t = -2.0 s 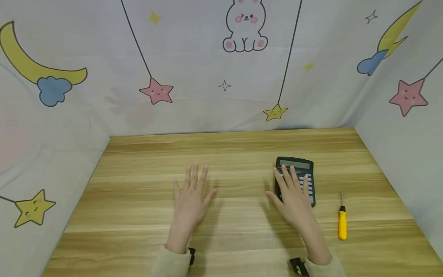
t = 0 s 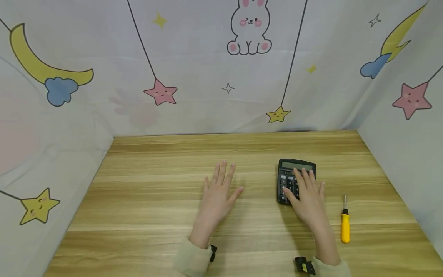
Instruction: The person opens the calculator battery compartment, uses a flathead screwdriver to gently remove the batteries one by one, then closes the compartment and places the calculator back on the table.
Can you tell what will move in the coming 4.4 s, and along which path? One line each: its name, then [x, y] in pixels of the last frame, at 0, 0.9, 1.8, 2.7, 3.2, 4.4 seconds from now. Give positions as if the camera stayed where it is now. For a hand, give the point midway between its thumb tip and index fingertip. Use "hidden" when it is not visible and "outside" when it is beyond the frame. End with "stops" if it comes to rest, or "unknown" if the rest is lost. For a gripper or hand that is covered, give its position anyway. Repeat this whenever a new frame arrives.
left hand: [235, 175] [243, 171] [249, 168] [258, 171] [263, 172] [273, 178]

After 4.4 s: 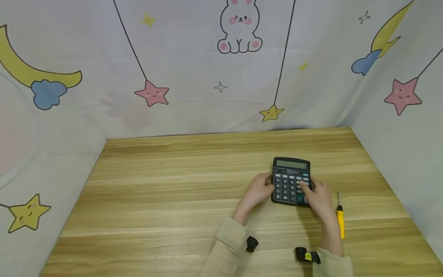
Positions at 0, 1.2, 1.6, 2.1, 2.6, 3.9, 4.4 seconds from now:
black desktop calculator: [291, 182] [292, 181] [291, 182] [292, 182] [294, 181] [296, 174] [295, 172]
left hand: [267, 177] [270, 175] [270, 175] [270, 175] [273, 174] [273, 168] [272, 167]
right hand: [301, 179] [304, 175] [304, 174] [303, 175] [305, 175] [307, 170] [310, 169]

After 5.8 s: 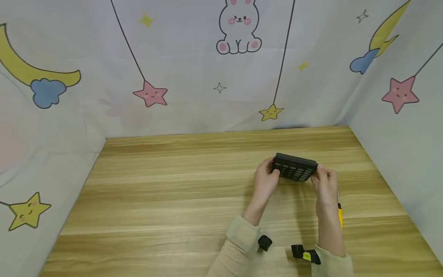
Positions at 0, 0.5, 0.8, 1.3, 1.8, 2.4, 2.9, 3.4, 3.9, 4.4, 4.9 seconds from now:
black desktop calculator: [295, 167] [295, 167] [297, 168] [295, 175] [295, 177] [294, 177] stops
small black battery cover: hidden hidden hidden hidden hidden [294, 173] [293, 177] [293, 179] stops
left hand: [271, 162] [277, 163] [278, 162] [278, 165] [276, 168] [274, 171] [273, 174] [271, 178] stops
right hand: [313, 165] [315, 165] [314, 167] [306, 169] [304, 171] [302, 173] [301, 177] [299, 178] stops

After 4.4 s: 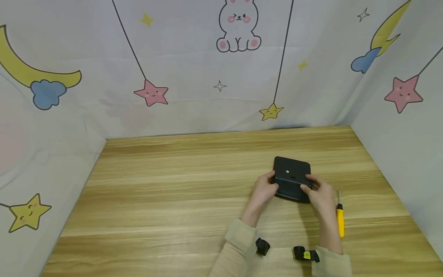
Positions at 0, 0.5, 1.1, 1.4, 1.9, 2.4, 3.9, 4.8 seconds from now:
right hand: [299, 178] [299, 179] [297, 179] [296, 179] [291, 179] stops

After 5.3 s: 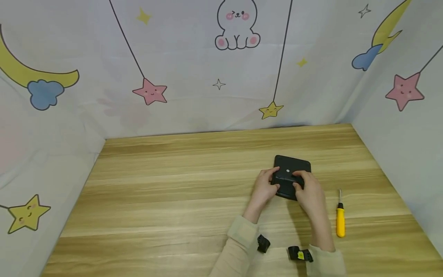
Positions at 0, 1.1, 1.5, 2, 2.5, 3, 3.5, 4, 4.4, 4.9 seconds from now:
small black battery cover: [293, 178] [292, 178] [292, 178] [292, 178] [292, 177] [293, 179] [294, 181] [294, 185] [294, 189] [292, 194]
right hand: [289, 177] [289, 176] [288, 175] [288, 176] [290, 175] [291, 175] [292, 176] [291, 181] [291, 185] [289, 190]

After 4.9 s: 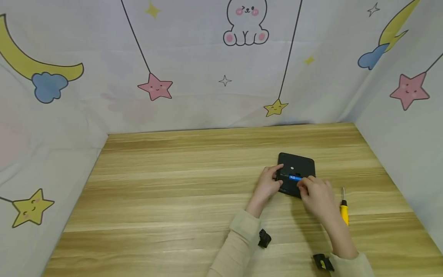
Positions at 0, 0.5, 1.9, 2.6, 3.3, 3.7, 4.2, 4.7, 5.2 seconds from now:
small black battery cover: [298, 192] [294, 199] [294, 205] stops
right hand: [295, 187] [292, 194] [291, 198] [291, 198] [292, 198] [294, 199] [302, 199] [309, 199] [318, 197]

